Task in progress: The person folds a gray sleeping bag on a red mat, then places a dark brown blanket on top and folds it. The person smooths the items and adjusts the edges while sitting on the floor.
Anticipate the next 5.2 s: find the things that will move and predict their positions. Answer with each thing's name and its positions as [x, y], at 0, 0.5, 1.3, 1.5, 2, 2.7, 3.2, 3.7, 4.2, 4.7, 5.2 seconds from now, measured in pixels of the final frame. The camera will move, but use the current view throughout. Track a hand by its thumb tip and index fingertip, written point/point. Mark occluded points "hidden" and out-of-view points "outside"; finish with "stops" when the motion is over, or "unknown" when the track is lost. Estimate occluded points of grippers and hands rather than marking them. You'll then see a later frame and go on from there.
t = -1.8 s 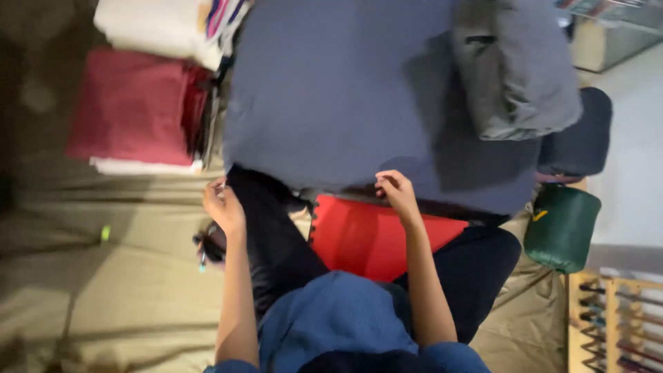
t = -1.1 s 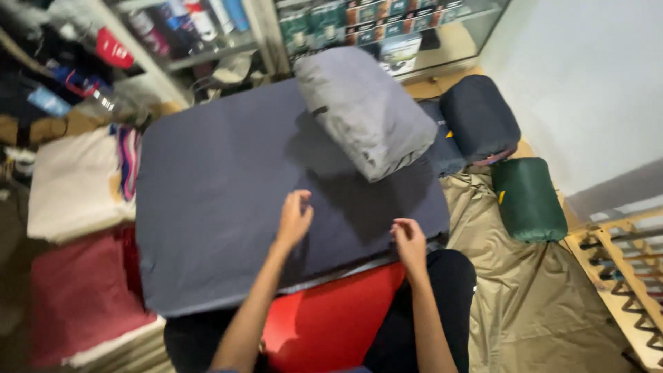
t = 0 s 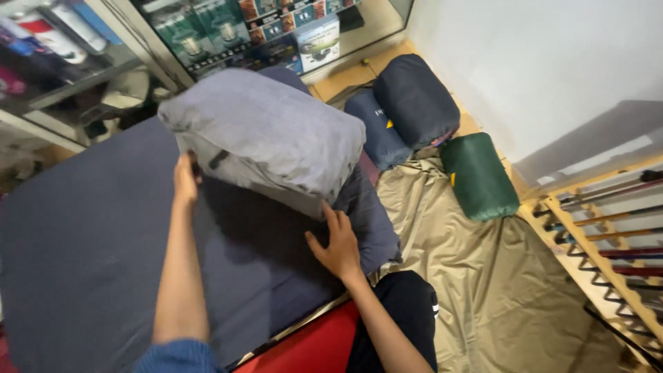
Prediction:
gray sleeping bag: [265, 140] [251, 199] [228, 211] [226, 212] [135, 326] [94, 362] [104, 345] [96, 357] [143, 321] [144, 323] [178, 304]
left hand: [189, 153]/[198, 158] [260, 313]/[259, 311] [154, 182]/[142, 182] [153, 209]/[146, 214] outside outside [141, 369]/[111, 366] [139, 369]/[111, 366] [141, 368]/[114, 365] [138, 371]/[114, 366] outside/[112, 370]
right hand: [308, 235]/[323, 203] [315, 228]/[326, 202] [254, 308]/[271, 270] [268, 301]/[282, 265] [302, 281]/[293, 256] [222, 354]/[248, 293] [234, 338]/[253, 290] outside/[190, 365] [319, 277]/[326, 256] [262, 331]/[253, 318] [375, 225]/[384, 204]

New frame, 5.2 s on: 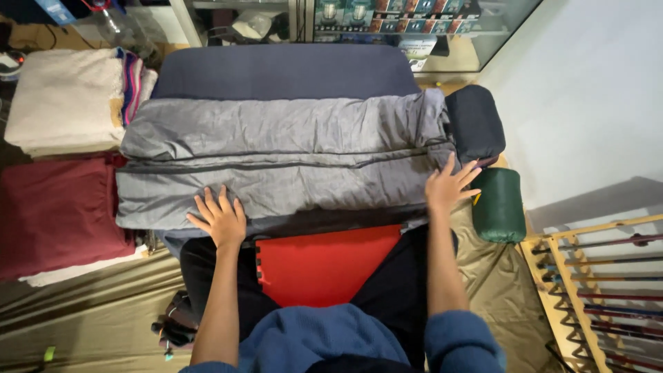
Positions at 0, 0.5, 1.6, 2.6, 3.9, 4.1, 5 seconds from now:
gray sleeping bag: [288, 161] [293, 159] [297, 154] [297, 159] [299, 182] [306, 181] [305, 139]
left hand: [235, 199]/[221, 188] [233, 198]/[221, 188] [294, 163]/[291, 149] [288, 178]/[286, 154] [230, 208]/[233, 193] [226, 187]/[232, 160] [137, 45]/[133, 40]
right hand: [437, 172]/[453, 154] [283, 208]/[281, 185] [356, 125]/[355, 114] [396, 173]/[392, 155] [411, 192]/[408, 164] [418, 179]/[412, 146] [439, 38]/[439, 36]

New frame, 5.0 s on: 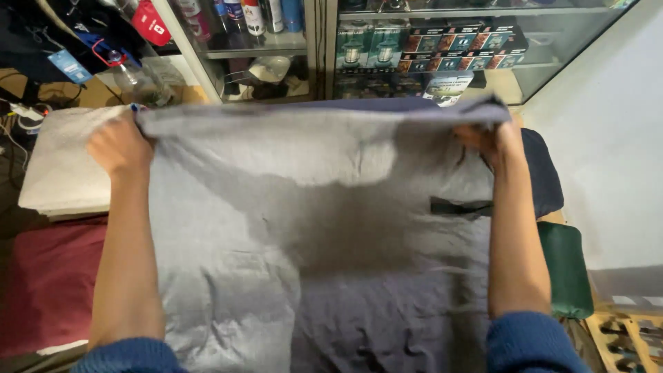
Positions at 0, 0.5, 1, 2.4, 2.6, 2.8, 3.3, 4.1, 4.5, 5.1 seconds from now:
gray sleeping bag: [321, 233] [312, 225] [308, 239] [313, 256] [306, 247] [302, 242] [303, 241] [310, 234] [325, 219] [338, 199]
left hand: [134, 133]/[130, 126] [298, 227]/[291, 202] [232, 273]/[234, 263] [294, 305]/[282, 289] [361, 318]/[348, 292] [367, 307]/[360, 286] [179, 280]/[175, 279] [281, 263]/[276, 249] [409, 265]/[431, 243] [436, 229]/[445, 212]
right hand: [486, 112]/[484, 106] [320, 229]/[316, 205] [478, 265]/[495, 255] [477, 317]/[491, 301] [477, 318]/[488, 305] [477, 317]/[485, 304] [479, 318]/[485, 304] [450, 279]/[464, 266] [457, 270]/[459, 280] [468, 236]/[480, 226]

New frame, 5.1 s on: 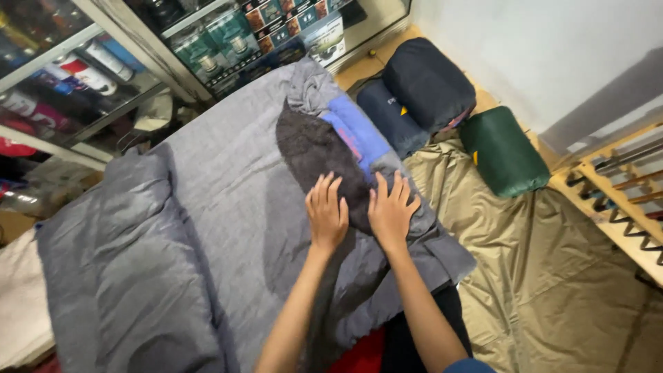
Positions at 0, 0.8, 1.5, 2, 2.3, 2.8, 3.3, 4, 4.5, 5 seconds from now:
gray sleeping bag: [228, 228] [251, 211] [239, 237] [230, 257] [232, 259] [214, 278] [206, 287] [205, 288] [204, 288] [198, 295]
left hand: [343, 200]/[342, 179] [294, 160]/[285, 144] [307, 262]/[305, 242] [313, 294]/[313, 276] [319, 298]/[313, 279] [311, 291]/[306, 272] [300, 294]/[300, 286] [306, 299]/[307, 296] [307, 305]/[304, 299] [308, 307]/[305, 306]
right hand: [373, 191]/[379, 176] [360, 192]/[375, 174] [429, 189]/[450, 183] [441, 231]/[452, 231] [452, 234]/[465, 230] [301, 282]/[310, 262] [307, 286]/[314, 283] [307, 298]/[305, 294] [318, 282]/[316, 281] [307, 300]/[308, 296]

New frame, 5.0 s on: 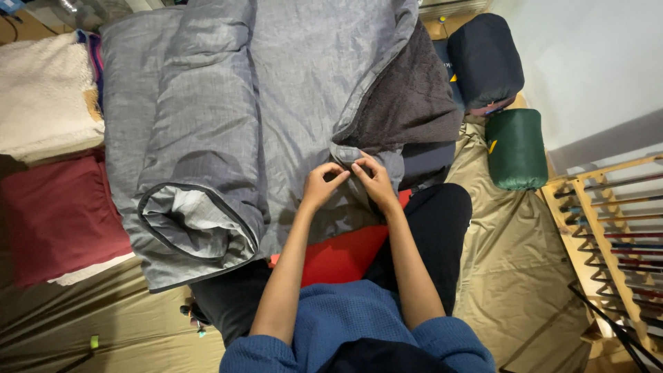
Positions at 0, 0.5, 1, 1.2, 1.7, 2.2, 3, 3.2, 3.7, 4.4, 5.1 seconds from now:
gray sleeping bag: [264, 124] [263, 125] [266, 124] [265, 122] [265, 122] [263, 121] [265, 130] [263, 136] [275, 137] [278, 135] [270, 142]
left hand: [349, 173]/[345, 173] [346, 176]/[343, 176] [349, 170]/[343, 165] [343, 173]/[342, 168] [350, 172]/[346, 170] [344, 168]/[342, 167] [357, 162]/[354, 154] [363, 165]/[362, 159] [388, 170]/[387, 162] [389, 166]/[385, 165] [385, 166]/[384, 164]
right hand: [352, 166]/[352, 165] [377, 156]/[369, 159] [366, 159]/[365, 158] [346, 176]/[359, 156] [378, 158]/[376, 154] [385, 155]/[380, 145] [389, 140]/[386, 140] [422, 135]/[383, 153] [394, 155]/[387, 152] [402, 144]/[404, 143] [407, 156]/[407, 143]

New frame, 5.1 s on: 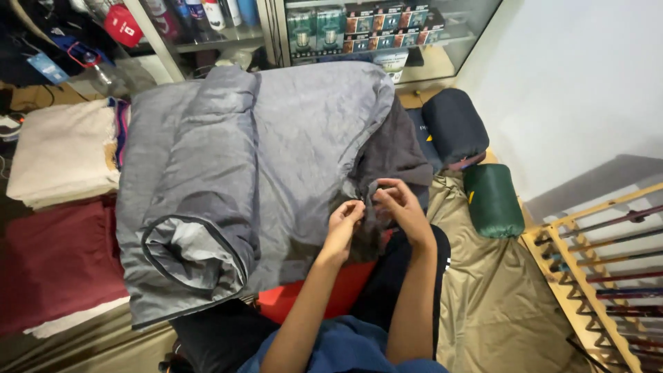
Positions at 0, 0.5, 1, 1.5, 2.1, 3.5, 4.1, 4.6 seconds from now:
left hand: [363, 204]/[364, 203] [363, 203]/[365, 205] [367, 211]/[367, 213] [389, 207]/[386, 205] [413, 206]/[412, 205] [388, 230]/[386, 229] [384, 224]/[380, 223] [378, 228]/[375, 232]
right hand: [378, 191]/[379, 182] [360, 208]/[369, 201] [371, 198]/[373, 210] [377, 196]/[393, 202] [422, 167]/[429, 184] [389, 197]/[390, 209] [387, 198]/[390, 210] [411, 183]/[409, 192]

